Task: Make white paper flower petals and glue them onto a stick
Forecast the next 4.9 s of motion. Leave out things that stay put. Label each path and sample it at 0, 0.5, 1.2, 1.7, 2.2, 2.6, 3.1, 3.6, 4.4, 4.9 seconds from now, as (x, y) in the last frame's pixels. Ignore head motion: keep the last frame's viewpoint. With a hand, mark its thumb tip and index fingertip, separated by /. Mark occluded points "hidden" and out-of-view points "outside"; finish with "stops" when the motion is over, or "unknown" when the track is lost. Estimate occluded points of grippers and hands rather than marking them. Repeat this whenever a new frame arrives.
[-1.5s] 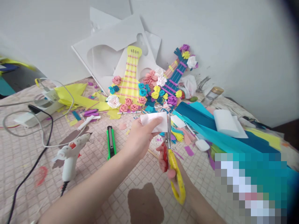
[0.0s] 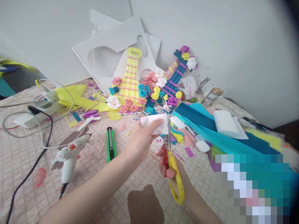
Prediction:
right hand: (169, 159)/(156, 159) (165, 162)/(157, 159) (163, 164)/(157, 161) (161, 166)/(159, 161) (160, 167)/(158, 161) (160, 165)/(158, 160) (160, 166)/(158, 161) (164, 165)/(158, 163) (173, 170)/(158, 164) (170, 167)/(159, 165)

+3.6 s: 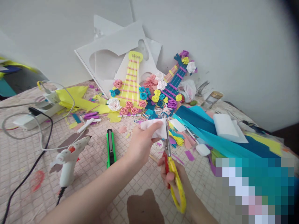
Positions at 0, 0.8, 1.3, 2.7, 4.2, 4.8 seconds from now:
scissors with red and yellow handles: (171, 163) (172, 163) (172, 163) (216, 154) (178, 167) (175, 165)
small white paper square: (155, 129) (157, 131) (157, 131) (180, 159) (166, 140) (161, 138)
left hand: (163, 123)/(162, 123) (166, 125)/(165, 126) (165, 124)/(164, 125) (178, 157)/(197, 152) (173, 130)/(168, 132) (167, 127)/(163, 129)
right hand: (165, 169)/(159, 166) (174, 175)/(159, 167) (171, 172)/(160, 169) (197, 152)/(190, 147) (168, 171)/(160, 160) (165, 169)/(160, 163)

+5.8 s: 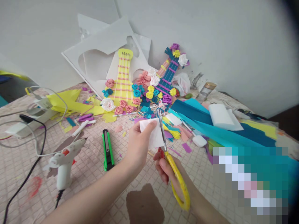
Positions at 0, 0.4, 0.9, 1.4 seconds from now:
right hand: (160, 157)/(155, 163) (159, 156)/(157, 164) (157, 157)/(157, 166) (157, 157)/(163, 171)

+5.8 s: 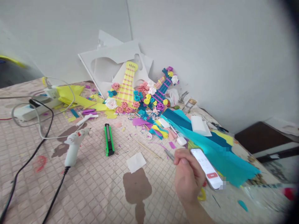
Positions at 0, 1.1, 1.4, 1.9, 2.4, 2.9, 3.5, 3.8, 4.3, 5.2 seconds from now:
small white paper square: (136, 162) (134, 167) (134, 168) (132, 165) (140, 152) (149, 141) (143, 146) (145, 149) (141, 152) (141, 151)
right hand: (183, 158)/(177, 159) (139, 160)/(138, 155) (140, 161)/(139, 159) (142, 166)/(137, 160) (143, 152)/(142, 142) (151, 141)/(151, 146) (148, 147)/(148, 152) (148, 148)/(147, 153) (146, 151)/(144, 154) (146, 154)/(146, 158)

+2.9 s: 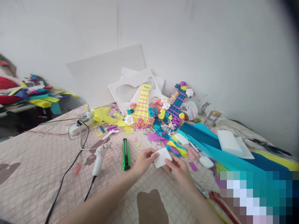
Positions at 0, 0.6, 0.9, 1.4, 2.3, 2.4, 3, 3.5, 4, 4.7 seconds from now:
small white paper square: (162, 157) (155, 162) (158, 166) (154, 169) (153, 168) (153, 167) (158, 171) stops
left hand: (160, 153)/(159, 157) (151, 159)/(152, 153) (155, 168)/(160, 168) (157, 169)/(159, 168) (152, 165)/(154, 168) (153, 165)/(154, 164) (158, 175)/(160, 169) (158, 178)/(160, 172) stops
right hand: (165, 158)/(165, 164) (161, 164)/(162, 171) (161, 165)/(160, 171) (159, 168)/(158, 172) (159, 172)/(159, 176) (159, 173)/(160, 176) (158, 173)/(159, 173) stops

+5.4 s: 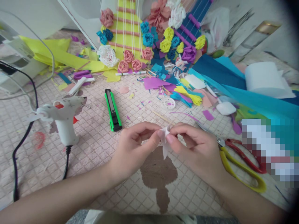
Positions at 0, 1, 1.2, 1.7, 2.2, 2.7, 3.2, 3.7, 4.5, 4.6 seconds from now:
small white paper square: (165, 138) (168, 132) (165, 134) (160, 140) (159, 138) (159, 137) (159, 130) (162, 135) stops
left hand: (164, 134)/(166, 137) (163, 137)/(168, 135) (160, 131)/(164, 132) (165, 133)/(166, 133) (164, 136)/(166, 136) (161, 128)/(161, 132) (156, 123)/(154, 126) (162, 130)/(163, 132) (160, 130)/(161, 133) (162, 134)/(164, 135)
right hand: (168, 138)/(169, 142) (165, 139)/(170, 138) (171, 134)/(170, 136) (165, 137)/(164, 139) (161, 142)/(164, 141) (164, 135)/(162, 136) (166, 132)/(165, 135) (165, 135)/(164, 140) (164, 137)/(169, 147) (163, 138)/(166, 146)

